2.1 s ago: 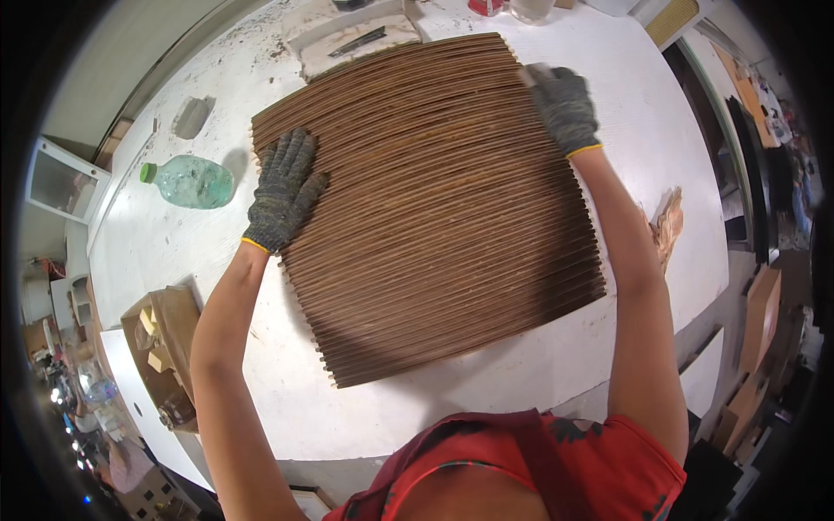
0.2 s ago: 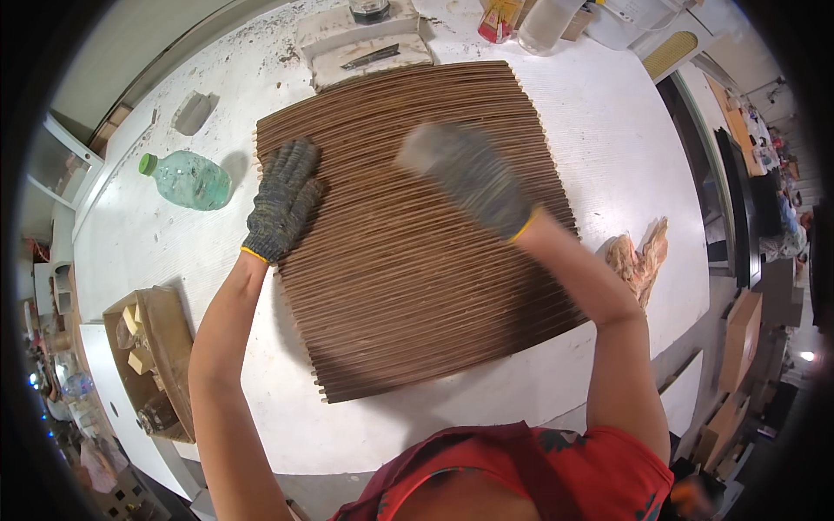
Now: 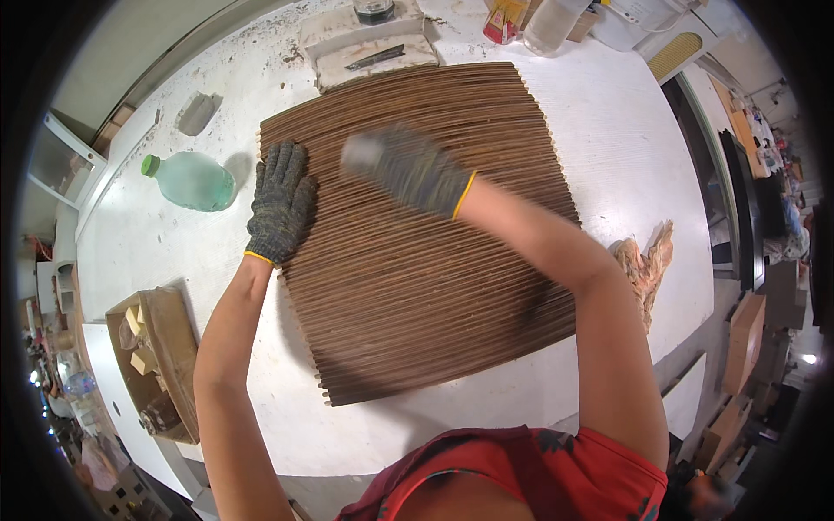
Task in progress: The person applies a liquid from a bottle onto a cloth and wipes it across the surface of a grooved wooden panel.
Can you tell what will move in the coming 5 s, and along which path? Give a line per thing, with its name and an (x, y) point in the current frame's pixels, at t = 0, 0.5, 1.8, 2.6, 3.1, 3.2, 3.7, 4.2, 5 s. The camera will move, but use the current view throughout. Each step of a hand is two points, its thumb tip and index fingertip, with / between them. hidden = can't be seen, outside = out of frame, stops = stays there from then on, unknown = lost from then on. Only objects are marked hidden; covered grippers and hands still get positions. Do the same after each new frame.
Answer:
small sanding block: (362, 155) (367, 181) (281, 145) (294, 278) (288, 229) (305, 198) (329, 146) (318, 149) (496, 125)
left hand: (308, 183)/(300, 150) (285, 174)/(274, 147) (252, 200)/(246, 184) (254, 205)/(249, 185) (262, 203)/(256, 182) (282, 208)/(277, 184) (290, 204)/(278, 177) (290, 202)/(265, 172) (274, 202)/(265, 175)
right hand: (379, 156)/(361, 155) (401, 193)/(376, 183) (294, 160)/(274, 155) (313, 268)/(292, 272) (300, 209)/(291, 199) (323, 199)/(314, 190) (341, 162)/(329, 150) (334, 165)/(317, 152) (474, 169)/(452, 149)

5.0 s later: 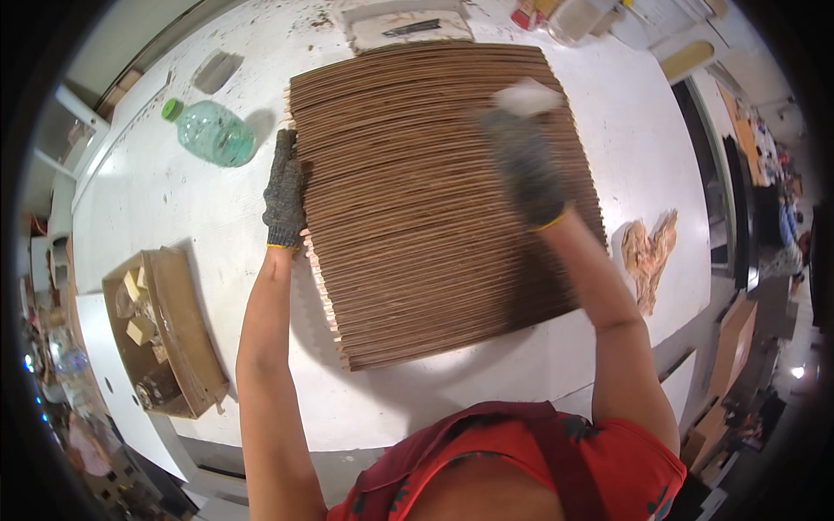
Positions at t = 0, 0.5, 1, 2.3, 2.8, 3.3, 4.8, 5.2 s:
small sanding block: (525, 99) (385, 195) (377, 208) (579, 121) (535, 174) (545, 164) (294, 248) (302, 76)
left hand: (295, 162)/(283, 137) (296, 160)/(286, 136) (292, 165)/(281, 138) (265, 196)/(273, 174) (361, 298)/(318, 232) (383, 355)/(323, 326) (392, 353)/(316, 338) (391, 355)/(317, 339)
right hand: (499, 139)/(480, 118) (447, 178)/(428, 149) (396, 218)/(374, 203) (594, 126)/(581, 115) (533, 196)/(529, 174) (537, 182)/(525, 167) (308, 261)/(294, 257) (314, 80)/(311, 66)

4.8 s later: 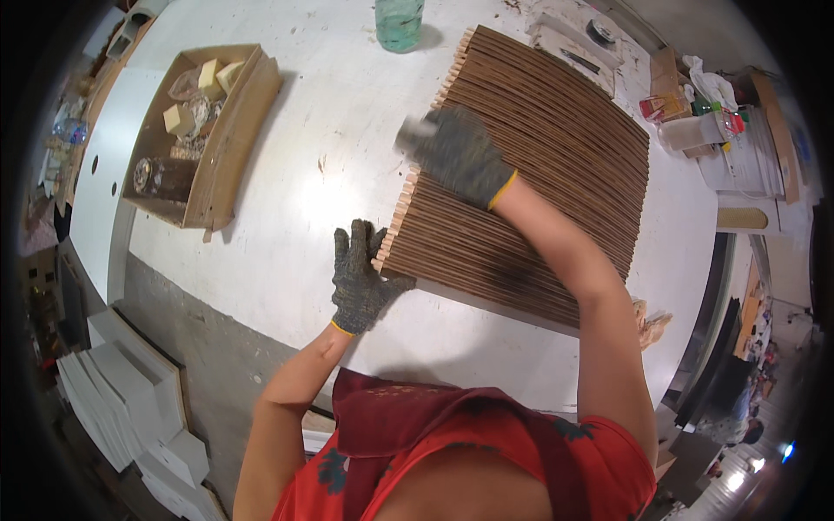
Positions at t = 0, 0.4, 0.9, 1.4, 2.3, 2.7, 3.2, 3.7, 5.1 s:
small sanding block: (416, 135) (488, 32) (529, 302) (590, 343) (632, 180) (648, 169) (652, 133) (542, 217) (561, 185)
left hand: (415, 282)/(362, 224) (414, 282)/(364, 225) (445, 317)/(470, 247) (477, 304)/(518, 250) (482, 313)/(510, 257) (486, 317)/(510, 261) (494, 318)/(514, 263) (480, 306)/(491, 238) (422, 275)/(371, 208)
right hand: (417, 154)/(406, 143) (497, 41)/(500, 30) (525, 324)/(531, 301) (580, 354)/(585, 343) (633, 192)/(642, 174) (643, 182)/(649, 166) (647, 137)/(649, 128) (571, 225)/(565, 213) (558, 199)/(554, 188)

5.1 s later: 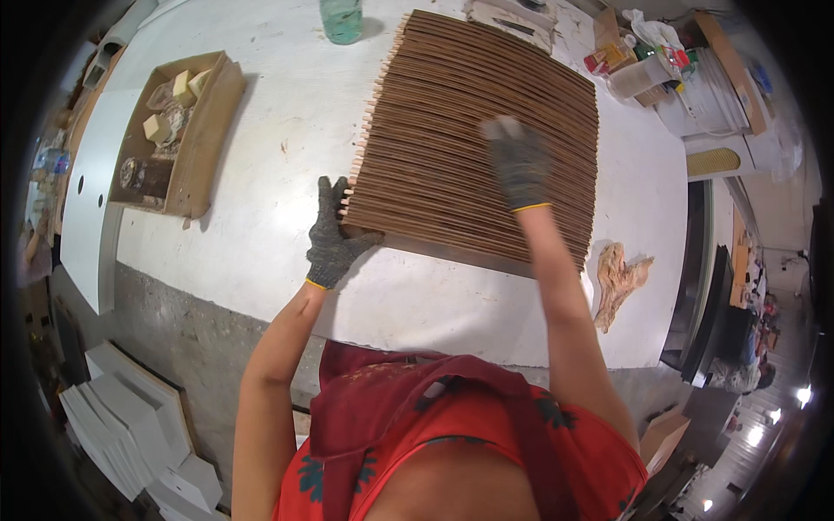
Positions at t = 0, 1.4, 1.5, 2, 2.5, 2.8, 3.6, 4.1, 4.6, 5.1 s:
small sanding block: (499, 129) (260, 198) stops
stained beige cloth: (618, 280) (604, 269) (595, 258) (535, 230) (522, 229) (621, 268) (530, 242) (586, 247) (323, 179) (414, 173)
left hand: (384, 237)/(327, 177) (331, 238)/(289, 192) (355, 243)/(315, 189) (387, 238)/(355, 179) (386, 235)/(359, 180) (380, 234)/(351, 179) (377, 233)/(352, 180) (376, 231)/(354, 166) (359, 215)/(358, 175) (380, 237)/(371, 175)
right hand: (501, 145)/(496, 136) (614, 280)/(623, 274) (597, 277)/(606, 270) (458, 212)/(474, 190) (539, 246)/(555, 234) (616, 282)/(629, 269) (476, 227)/(479, 206) (583, 244)/(606, 232) (360, 220)/(383, 162) (418, 201)/(432, 188)

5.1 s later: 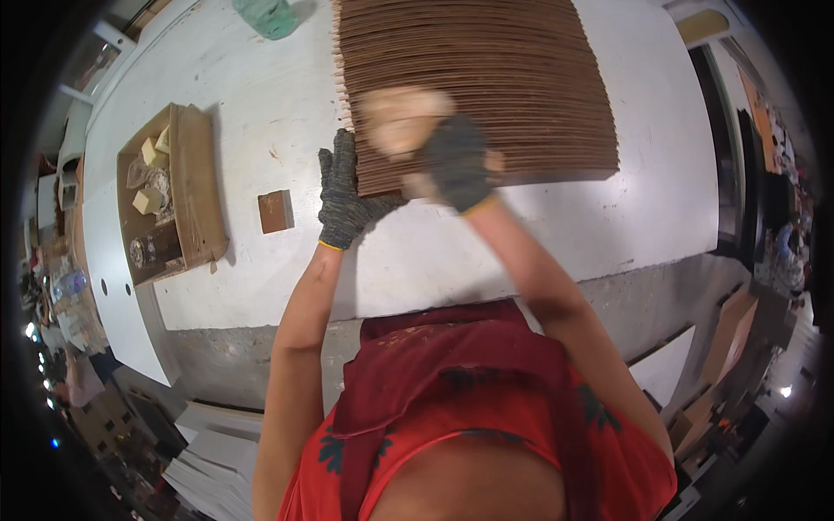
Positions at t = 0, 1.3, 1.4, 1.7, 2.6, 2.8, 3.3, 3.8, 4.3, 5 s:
stained beige cloth: (408, 124) (592, 126) (581, 127) (430, 106) (364, 82) (325, 100) (449, 47) (536, 19) (333, 60) outside
left hand: (401, 199)/(366, 144) (384, 199)/(336, 141) (387, 199)/(334, 138) (400, 195)/(346, 123) (319, 79)/(324, 61) (314, 70)/(306, 59) (329, 36)/(318, 22) (321, 16)/(307, 8) (322, 17)/(314, 3) outside
right hand: (423, 150)/(431, 131) (632, 143)/(633, 130) (627, 137)/(628, 123) (414, 101)/(450, 63) (350, 65)/(371, 56) (341, 58)/(335, 48) (454, 16)/(460, 7) outside (318, 13)/(314, 3) outside

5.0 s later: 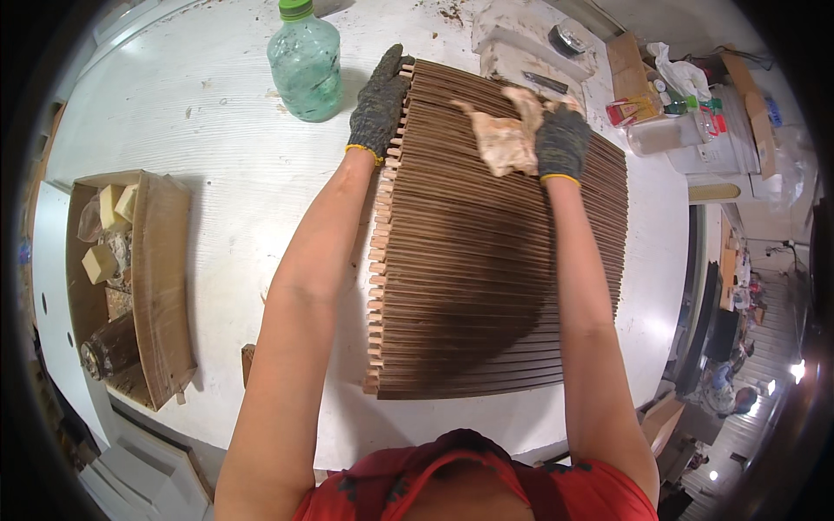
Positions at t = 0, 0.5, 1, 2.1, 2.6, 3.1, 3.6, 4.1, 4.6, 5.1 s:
stained beige cloth: (508, 134) (401, 125) (582, 165) (552, 152) (430, 143) (614, 240) (374, 178) (598, 249) (352, 240) (597, 289)
grooved panel of wooden slats: (506, 232) (506, 232) (506, 232) (506, 232) (506, 232) (506, 232) (506, 232) (506, 232) (500, 245) (492, 264)
left hand: (408, 79)/(404, 52) (402, 72)/(402, 52) (396, 67)/(397, 55) (367, 78)/(357, 63) (379, 113)/(377, 87) (398, 141)/(387, 106) (378, 133)/(380, 113) (379, 178)/(367, 140) (330, 174)/(334, 137) (420, 364)/(446, 307)
right hand: (548, 117)/(555, 109) (429, 80)/(417, 61) (614, 153)/(611, 138) (568, 134)/(552, 123) (428, 144)/(436, 124) (625, 219)/(630, 211) (395, 148)/(383, 141) (591, 249)/(608, 237) (341, 251)/(335, 199) (602, 283)/(608, 271)

